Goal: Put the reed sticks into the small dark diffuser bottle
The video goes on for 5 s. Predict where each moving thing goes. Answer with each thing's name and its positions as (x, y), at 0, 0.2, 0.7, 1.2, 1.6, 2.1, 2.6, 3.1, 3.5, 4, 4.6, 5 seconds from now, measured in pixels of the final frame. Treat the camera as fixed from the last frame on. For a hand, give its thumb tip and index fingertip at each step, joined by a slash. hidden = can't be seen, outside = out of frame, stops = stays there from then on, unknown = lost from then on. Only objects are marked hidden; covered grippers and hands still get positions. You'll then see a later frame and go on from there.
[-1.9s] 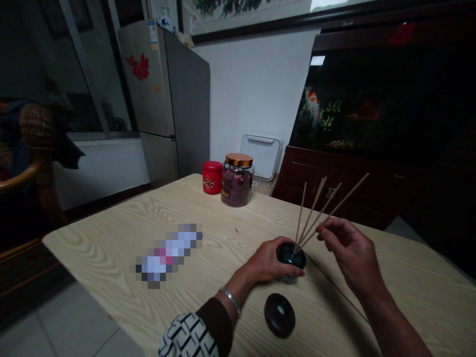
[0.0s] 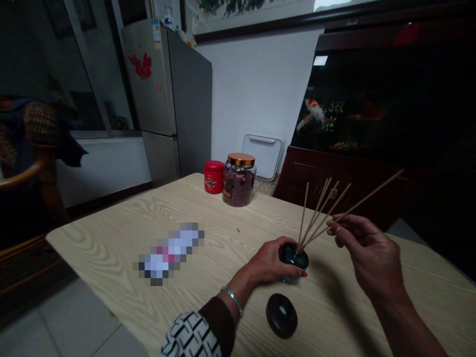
small dark diffuser bottle: (293, 262) (293, 262) (293, 262) (291, 257) (294, 229) (296, 227) (296, 227) (296, 227) (296, 227) (296, 227) (289, 256) (290, 261)
bunch of reed sticks: (315, 214) (315, 214) (315, 214) (308, 211) (310, 192) (312, 188) (312, 188) (312, 188) (312, 188) (312, 188) (312, 207) (356, 208)
thin wooden reed stick: (351, 210) (332, 212) (316, 220) hidden hidden hidden hidden hidden hidden hidden hidden hidden
left hand: (308, 279)/(299, 246) (308, 279)/(299, 246) (306, 278)/(299, 246) (294, 285)/(289, 233) (280, 260)/(282, 234) (279, 255)/(284, 245) (292, 234)/(288, 177) (302, 230)/(297, 154) (285, 229)/(277, 170) (280, 242)/(277, 235) (299, 281)/(296, 243) (300, 285)/(296, 249)
right hand: (333, 224)/(335, 219) (319, 231)/(319, 226) (302, 251)/(306, 249) (292, 263)/(291, 249) (295, 226)/(296, 220) (306, 259)/(304, 258) (443, 235)/(413, 177) unknown

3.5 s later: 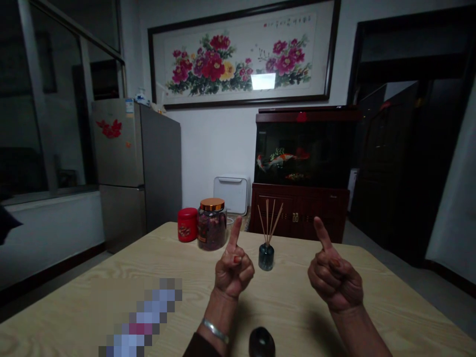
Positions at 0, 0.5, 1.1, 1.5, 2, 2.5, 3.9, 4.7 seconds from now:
small dark diffuser bottle: (266, 257) (266, 257) (263, 287) (263, 291) stops
round dark bottle cap: (262, 343) (262, 343) (262, 343) (262, 343) (262, 343) (267, 312) (262, 271) (262, 269)
bunch of reed sticks: (269, 221) (269, 221) (266, 238) (294, 232) (298, 294) (306, 304) stops
left hand: (241, 259)/(235, 218) (252, 275)/(250, 269) (270, 306)/(265, 272) (270, 309)/(266, 277) stops
right hand: (331, 257)/(314, 220) (268, 254)/(273, 245) (257, 262)/(257, 265) (299, 254)/(305, 260) (300, 305)/(300, 296) (263, 318)/(257, 288) (264, 280)/(260, 262) (262, 274)/(260, 257)

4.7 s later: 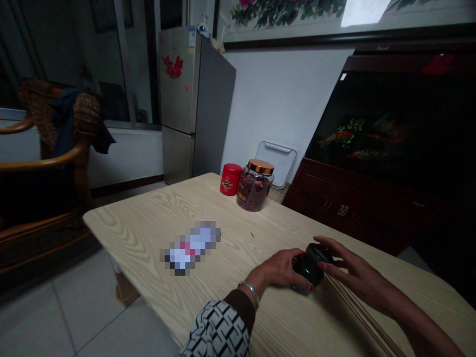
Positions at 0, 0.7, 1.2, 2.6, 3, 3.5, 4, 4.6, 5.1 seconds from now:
small dark diffuser bottle: (306, 273) (306, 272) (308, 272) (308, 273) (327, 290) (327, 290) (327, 290) (313, 275) (315, 278)
round dark bottle cap: (319, 255) (320, 254) (320, 258) (323, 259) (335, 268) (335, 268) (335, 268) (319, 261) (322, 265)
left hand: (314, 294)/(313, 262) (315, 294)/(312, 264) (315, 295)/(312, 262) (314, 299)/(314, 259) (308, 266)/(283, 276) (330, 162)/(319, 221) (304, 211)/(296, 251) (324, 300)/(317, 265) (324, 306)/(317, 271)
right hand: (320, 260)/(314, 240) (316, 259)/(310, 244) (326, 245)/(323, 227) (319, 262)/(320, 246) (397, 285)/(391, 327) outside outside/(470, 331) (311, 265)/(317, 260) (319, 270)/(319, 260)

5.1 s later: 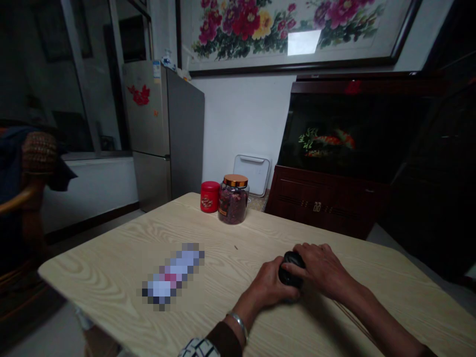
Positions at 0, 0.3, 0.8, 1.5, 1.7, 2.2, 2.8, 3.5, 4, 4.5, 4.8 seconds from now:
small dark diffuser bottle: (290, 276) (291, 278) (291, 279) (291, 282) (292, 282) (290, 281) (291, 282) (296, 287) (296, 292) (291, 285) (290, 284)
round dark bottle cap: (293, 262) (296, 263) (297, 263) (296, 265) (296, 265) (295, 264) (323, 265) (290, 344) stops
thin wooden reed stick: hidden hidden hidden hidden hidden hidden hidden hidden hidden (333, 287) (340, 237)
left hand: (301, 299)/(293, 269) (303, 300)/(294, 269) (302, 300)/(293, 269) (302, 302)/(294, 271) (301, 301)/(294, 272) (302, 302)/(294, 271) (302, 303)/(294, 271) (305, 302)/(293, 267) (305, 306)/(294, 267) (301, 311)/(298, 270) (300, 310)/(298, 276)
right hand: (290, 267)/(292, 258) (293, 270)/(289, 249) (297, 275)/(286, 253) (309, 279)/(286, 261) (305, 283)/(281, 257) (297, 282)/(280, 244) (315, 274)/(316, 256) (348, 302)/(345, 297) (347, 304)/(347, 307) (337, 289)/(345, 298) (335, 257)/(337, 258)

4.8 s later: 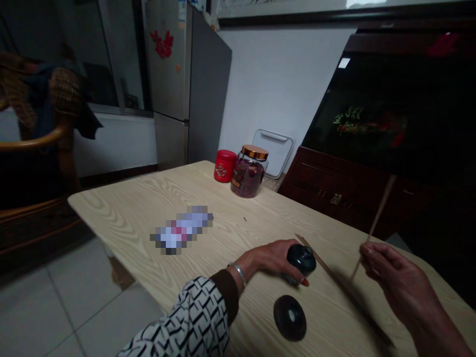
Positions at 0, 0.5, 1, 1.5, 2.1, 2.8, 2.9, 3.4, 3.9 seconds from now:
thin wooden reed stick: (373, 229) (354, 204) (354, 205) (327, 216) (323, 211) stops
left hand: (308, 290)/(309, 258) (311, 288)/(309, 257) (311, 285)/(308, 255) (308, 281)/(304, 249) stops
right hand: (363, 248)/(362, 250) (334, 227)/(332, 228) (334, 226)/(334, 229) (315, 237)/(312, 241) (334, 271)/(333, 272) (332, 271)/(334, 273) (332, 270)/(333, 273) (333, 270)/(333, 271) (334, 257)/(336, 261)

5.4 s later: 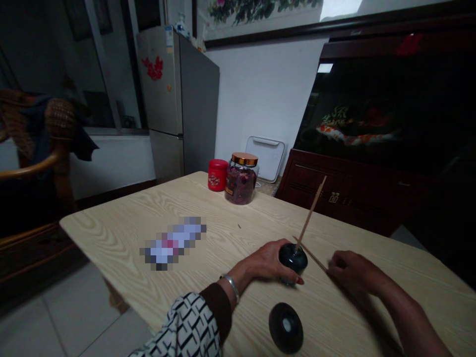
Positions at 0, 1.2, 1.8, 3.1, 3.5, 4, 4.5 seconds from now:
thin wooden reed stick: hidden hidden (323, 262) (325, 218) stops
thin wooden reed stick: hidden hidden hidden hidden hidden (322, 268) (329, 259)
right hand: (332, 270)/(337, 271) (327, 266)/(328, 267) (325, 266)/(326, 266) (323, 235)/(321, 241) (329, 270)/(329, 273) (326, 270)/(325, 272) (329, 256)/(334, 265)

